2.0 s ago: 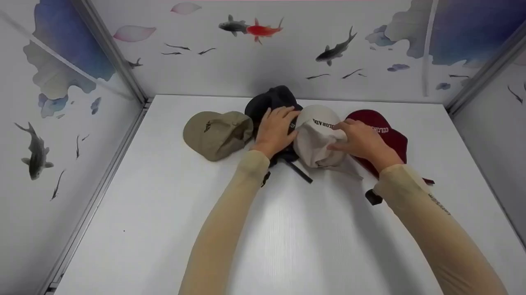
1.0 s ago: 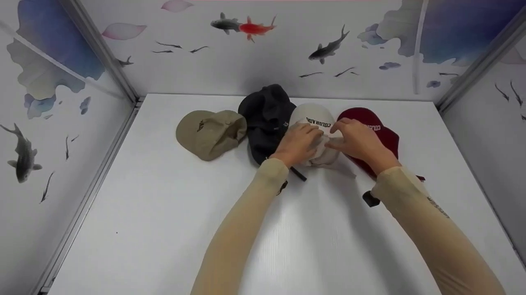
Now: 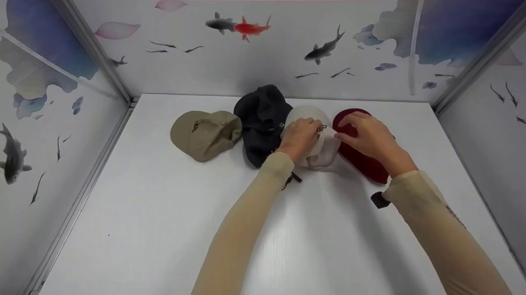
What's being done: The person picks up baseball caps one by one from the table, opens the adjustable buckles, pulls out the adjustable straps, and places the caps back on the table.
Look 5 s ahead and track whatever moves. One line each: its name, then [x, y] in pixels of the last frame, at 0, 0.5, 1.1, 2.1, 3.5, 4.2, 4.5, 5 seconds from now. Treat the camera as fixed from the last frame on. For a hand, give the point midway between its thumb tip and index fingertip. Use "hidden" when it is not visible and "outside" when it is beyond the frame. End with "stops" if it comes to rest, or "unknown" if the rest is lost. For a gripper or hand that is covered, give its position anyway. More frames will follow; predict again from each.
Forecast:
cream baseball cap: [313, 138] [322, 143] [321, 140] [307, 149] [300, 153] [296, 150] [293, 150] [291, 150]
left hand: [323, 133] [330, 118] [329, 110] [315, 120] [298, 150] [305, 177] [305, 176] [305, 170]
right hand: [341, 134] [344, 132] [338, 149] [326, 169] [316, 168] [313, 166] stops

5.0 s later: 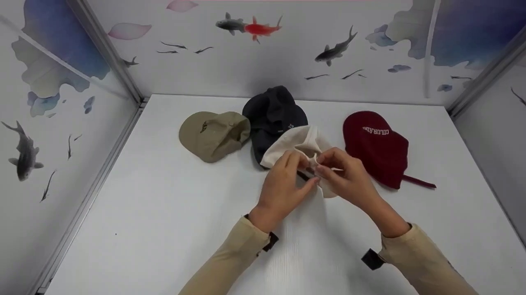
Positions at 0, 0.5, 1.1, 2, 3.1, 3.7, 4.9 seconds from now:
left hand: [316, 173] [313, 171] [310, 171] [308, 171] [310, 168] [309, 172] [298, 171]

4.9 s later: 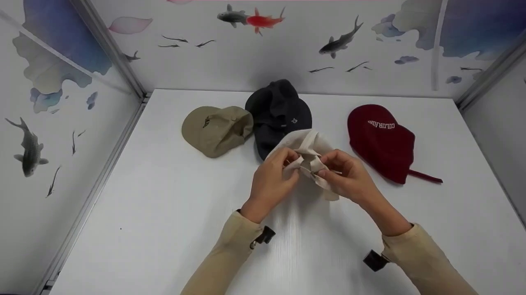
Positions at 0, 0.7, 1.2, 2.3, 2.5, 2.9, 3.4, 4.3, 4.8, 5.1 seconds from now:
cream baseball cap: [305, 157] [306, 159] [305, 160] [305, 161] [306, 161] [306, 160] [305, 161] [299, 165] stops
left hand: [301, 166] [293, 164] [292, 163] [296, 166] [299, 167] [296, 163] [289, 161] [274, 159] [275, 161] [286, 167]

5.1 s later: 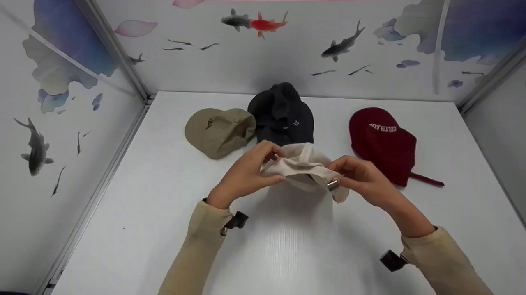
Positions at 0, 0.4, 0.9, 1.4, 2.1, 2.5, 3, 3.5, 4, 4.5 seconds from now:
cream baseball cap: [302, 169] [298, 182] [300, 187] [297, 198] [245, 183] [209, 183] [195, 181] [194, 168] [189, 161] [181, 161]
khaki baseball cap: [220, 132] [220, 132] [220, 132] [220, 132] [220, 132] [220, 132] [220, 132] [220, 132] [222, 121] [221, 118]
left hand: [288, 168] [300, 154] [307, 157] [301, 165] [242, 157] [201, 157] [188, 161] [190, 150] [191, 141] [194, 143]
right hand: [333, 178] [333, 178] [335, 180] [340, 180] [340, 182] [346, 170] [357, 153] [372, 138] [384, 137] [393, 146]

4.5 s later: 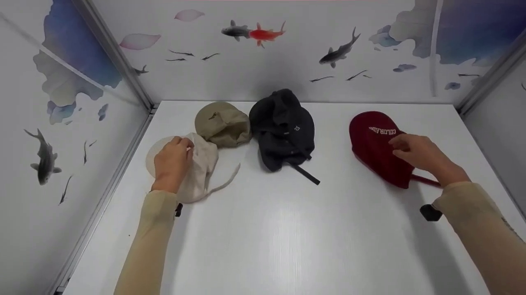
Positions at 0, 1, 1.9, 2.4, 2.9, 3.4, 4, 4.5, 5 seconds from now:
dark red baseball cap: [384, 147] [383, 148] [376, 153] [369, 159] [362, 165] [348, 170] [339, 176] [334, 175] [323, 169]
left hand: [197, 150] [217, 150] [244, 152] [270, 160] [292, 166] [306, 171] [322, 181] [314, 181] [302, 164]
right hand: [393, 149] [394, 160] [389, 153] [384, 147] [378, 147] [364, 150] [347, 154] [345, 154] [335, 161]

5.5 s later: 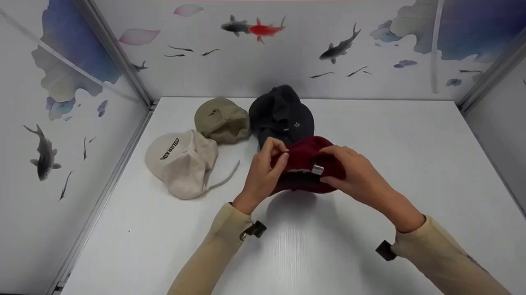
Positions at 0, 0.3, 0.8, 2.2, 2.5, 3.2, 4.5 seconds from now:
left hand: [291, 153] [290, 151] [312, 164] stops

